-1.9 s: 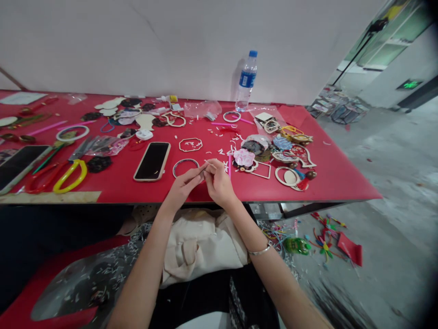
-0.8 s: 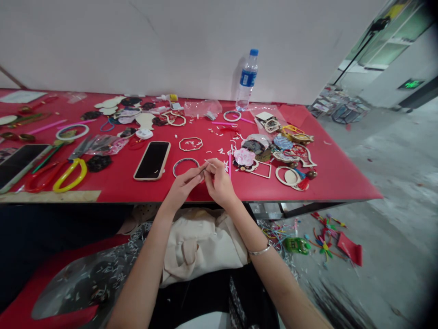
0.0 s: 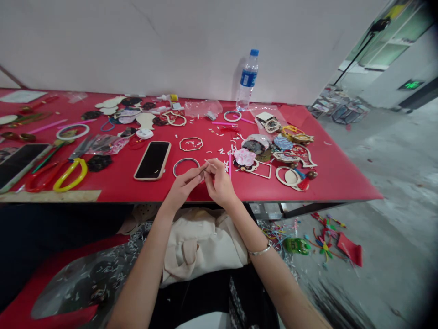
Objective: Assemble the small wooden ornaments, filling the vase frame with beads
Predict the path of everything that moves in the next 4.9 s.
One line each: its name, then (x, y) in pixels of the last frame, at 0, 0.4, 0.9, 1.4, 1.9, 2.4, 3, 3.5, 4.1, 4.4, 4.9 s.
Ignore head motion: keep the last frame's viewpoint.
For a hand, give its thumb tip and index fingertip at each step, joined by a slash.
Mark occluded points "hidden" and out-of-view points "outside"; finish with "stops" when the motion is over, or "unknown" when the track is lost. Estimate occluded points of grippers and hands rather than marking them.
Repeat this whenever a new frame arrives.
cream flower-shaped wooden cutout: (203, 172) (202, 172) (202, 172) (202, 174) (202, 174) (200, 178) (199, 182) stops
thin wooden stick: (209, 164) (209, 164) (208, 164) (214, 162) (219, 161) (219, 156) (210, 156) (210, 156) (209, 159) (216, 155) (214, 157)
left hand: (202, 177)/(206, 166) (203, 177)/(206, 165) (203, 177)/(206, 166) (203, 178)/(208, 167) (197, 172)/(200, 162) (194, 170)/(198, 165) (196, 170)/(199, 171) (197, 171)/(199, 172) (197, 171)/(199, 172) (194, 171)/(199, 173) (198, 173)/(198, 173)
right hand: (206, 174)/(206, 162) (206, 173)/(206, 162) (206, 174)/(205, 163) (208, 175)/(206, 164) (213, 173)/(216, 159) (214, 166)/(215, 155) (203, 173)/(205, 156) (203, 174)/(206, 156) (204, 174)/(205, 158) (205, 172)/(212, 154) (204, 173)/(208, 155)

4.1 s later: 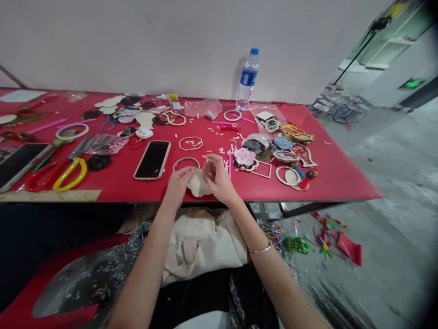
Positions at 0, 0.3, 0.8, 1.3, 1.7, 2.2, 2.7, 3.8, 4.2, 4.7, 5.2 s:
right hand: (204, 173)/(205, 158) (205, 172)/(212, 154) (204, 172)/(208, 155) (205, 170)/(208, 158) (201, 173)/(199, 174) (201, 172)/(200, 174) (200, 174)/(199, 176) (204, 172)/(204, 174) stops

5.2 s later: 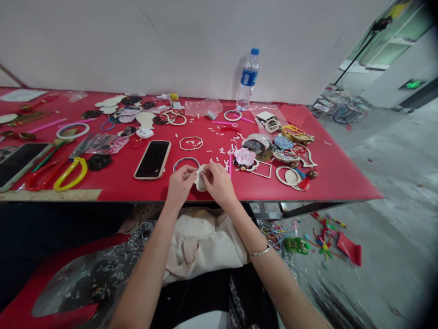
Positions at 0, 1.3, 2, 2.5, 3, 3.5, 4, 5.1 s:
cream flower-shaped wooden cutout: (201, 179) (199, 180) (202, 177) (202, 176) (203, 176) (210, 170) (213, 171) (215, 172)
thin wooden stick: hidden hidden (209, 162) (208, 161) (210, 161) (222, 159) (225, 156) hidden
left hand: (198, 172)/(197, 174) (197, 169)/(198, 172) (197, 171)/(204, 164) (198, 173)/(202, 165) (200, 174)/(204, 165) (208, 170)/(213, 162) (213, 168)/(218, 163) (216, 170)/(221, 167)
right hand: (203, 172)/(203, 174) (202, 172)/(201, 169) (207, 169)/(207, 162) (204, 171)/(205, 161) (207, 171)/(206, 160) (211, 170)/(218, 157) (215, 169)/(221, 155) (219, 171)/(220, 162)

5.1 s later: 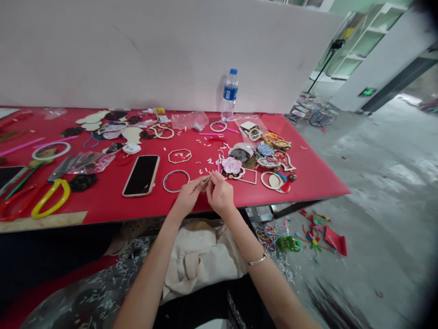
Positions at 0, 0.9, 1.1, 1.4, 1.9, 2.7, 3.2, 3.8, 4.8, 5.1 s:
thin wooden stick: hidden hidden hidden hidden (232, 168) (219, 171) (213, 176) (211, 177) hidden hidden
left hand: (205, 182)/(210, 178) (204, 183)/(209, 179) (205, 183)/(210, 179) (204, 182)/(208, 179) (192, 178)/(195, 177) (193, 178)/(197, 179) (199, 183)/(200, 176) (202, 187)/(204, 181) (198, 183)/(199, 177) (199, 183)/(199, 178)
right hand: (208, 183)/(209, 174) (208, 184)/(207, 174) (208, 184)/(206, 173) (209, 185)/(207, 172) (225, 177)/(229, 167) (211, 180)/(216, 170) (205, 184)/(204, 184) (204, 186)/(203, 188) (202, 191)/(203, 176) (203, 190)/(204, 175)

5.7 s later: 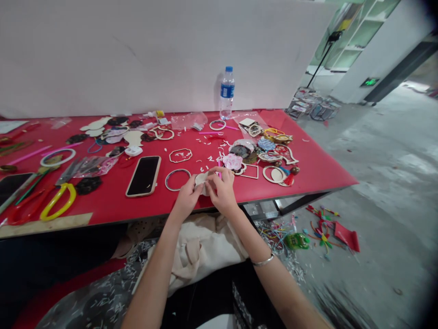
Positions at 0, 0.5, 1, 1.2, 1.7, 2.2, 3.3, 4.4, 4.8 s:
right hand: (207, 183)/(206, 182) (208, 184)/(208, 185) (207, 180)/(212, 180) (206, 179)/(213, 172) (213, 177)/(212, 173) (206, 183)/(202, 180) stops

